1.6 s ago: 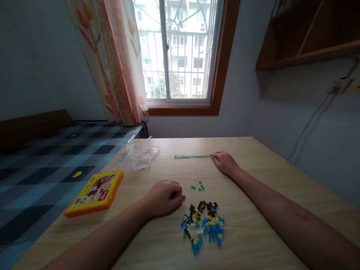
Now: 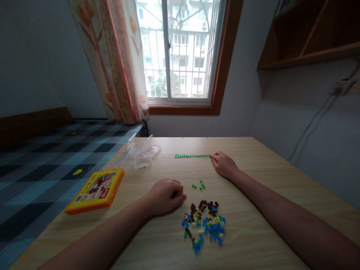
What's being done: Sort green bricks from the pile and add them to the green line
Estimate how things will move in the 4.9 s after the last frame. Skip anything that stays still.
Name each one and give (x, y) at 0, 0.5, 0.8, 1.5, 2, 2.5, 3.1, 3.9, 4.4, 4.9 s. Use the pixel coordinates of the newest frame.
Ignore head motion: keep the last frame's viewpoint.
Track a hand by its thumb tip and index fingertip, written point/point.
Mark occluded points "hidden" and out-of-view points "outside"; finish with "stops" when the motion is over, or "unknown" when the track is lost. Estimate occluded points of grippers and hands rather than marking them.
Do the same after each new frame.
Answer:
small green brick: (201, 181) (201, 181) (201, 181) (201, 180) (211, 165) (215, 162) (215, 161) (213, 156) stops
right hand: (212, 159)/(210, 158) (212, 159)/(210, 159) (212, 159)/(209, 158) (202, 181)/(201, 181) (215, 165)/(210, 167) (216, 163)/(215, 164) (217, 162)/(215, 163) (215, 160)/(211, 156) stops

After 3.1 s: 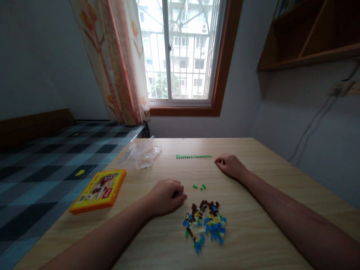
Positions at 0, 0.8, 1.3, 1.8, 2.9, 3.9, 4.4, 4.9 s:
small green brick: (203, 186) (203, 186) (203, 186) (203, 186) (204, 185) (216, 156) stops
right hand: (218, 163)/(215, 164) (216, 160)/(212, 156) (216, 159)/(213, 156) (216, 159)/(212, 156) (205, 187)/(204, 186) (220, 158)/(215, 156) stops

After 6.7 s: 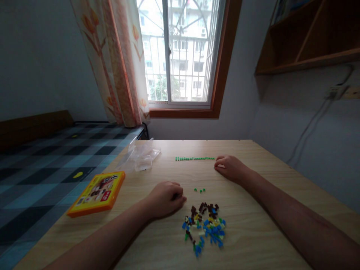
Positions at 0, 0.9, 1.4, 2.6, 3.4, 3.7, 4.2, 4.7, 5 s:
small green brick: (215, 167) (216, 158) stops
small green brick: (204, 191) (204, 191) (204, 191) (204, 191) (204, 191) (204, 188) (220, 164) (221, 163) (219, 159)
right hand: (216, 167)/(216, 170) (217, 158)/(216, 158) (217, 159)/(216, 159) (218, 158)/(217, 159) (206, 194)/(203, 188) (206, 189)/(205, 188) (224, 167)/(221, 165) (222, 163)/(221, 163) (220, 158)/(219, 159)

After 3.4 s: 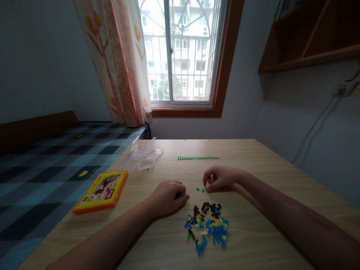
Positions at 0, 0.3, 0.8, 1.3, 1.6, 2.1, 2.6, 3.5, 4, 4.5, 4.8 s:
small green brick: (206, 189) (206, 187) (223, 163) (223, 162) (221, 158) stops
small green brick: (197, 189) (197, 189) (197, 189) (197, 189) (197, 189) (197, 189) (197, 189) (197, 189) (196, 188) (205, 173) (208, 172)
right hand: (208, 193)/(206, 188) (208, 189)/(207, 187) (227, 166)/(223, 164) (225, 162)/(224, 163) (223, 158)/(222, 158) (222, 158)/(221, 158) (222, 158)/(222, 158) (208, 168)/(207, 168) (197, 189)/(198, 189) (207, 173)/(205, 174) (209, 171)/(210, 172)

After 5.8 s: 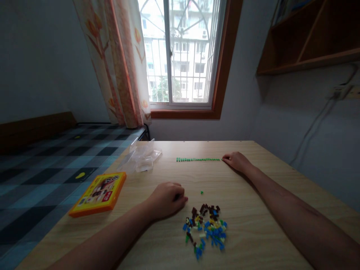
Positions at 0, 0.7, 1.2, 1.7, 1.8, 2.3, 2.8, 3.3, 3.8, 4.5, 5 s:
small green brick: (202, 193) (202, 193) (202, 193) (202, 193) (202, 193) (201, 190) (201, 191) (201, 190) (214, 172) (223, 159) (223, 159)
right hand: (223, 159)/(222, 161) (222, 159)/(222, 159) (211, 178)/(214, 178) (204, 191)/(202, 191) (204, 191)/(202, 192) (204, 189)/(200, 191) (203, 192)/(204, 192) (204, 189)/(201, 189) (216, 171)/(215, 173) (224, 159)/(224, 159) (224, 159)/(223, 159)

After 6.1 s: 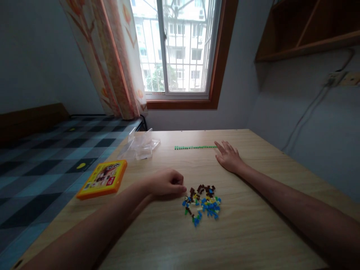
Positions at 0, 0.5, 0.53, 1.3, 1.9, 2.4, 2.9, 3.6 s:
left hand: (186, 190)/(176, 192) (186, 214)/(174, 205) (185, 213)/(174, 205) (180, 183)/(179, 183) (182, 181)/(184, 183) (182, 180)/(182, 182) (181, 181)/(181, 182) (187, 177)/(190, 180)
right hand: (218, 155)/(216, 143) (219, 157)/(216, 144) (219, 157)/(216, 144) (219, 156)/(213, 149) (220, 184)/(217, 186) (220, 195)/(215, 198) (220, 195)/(216, 199) (209, 174)/(208, 177)

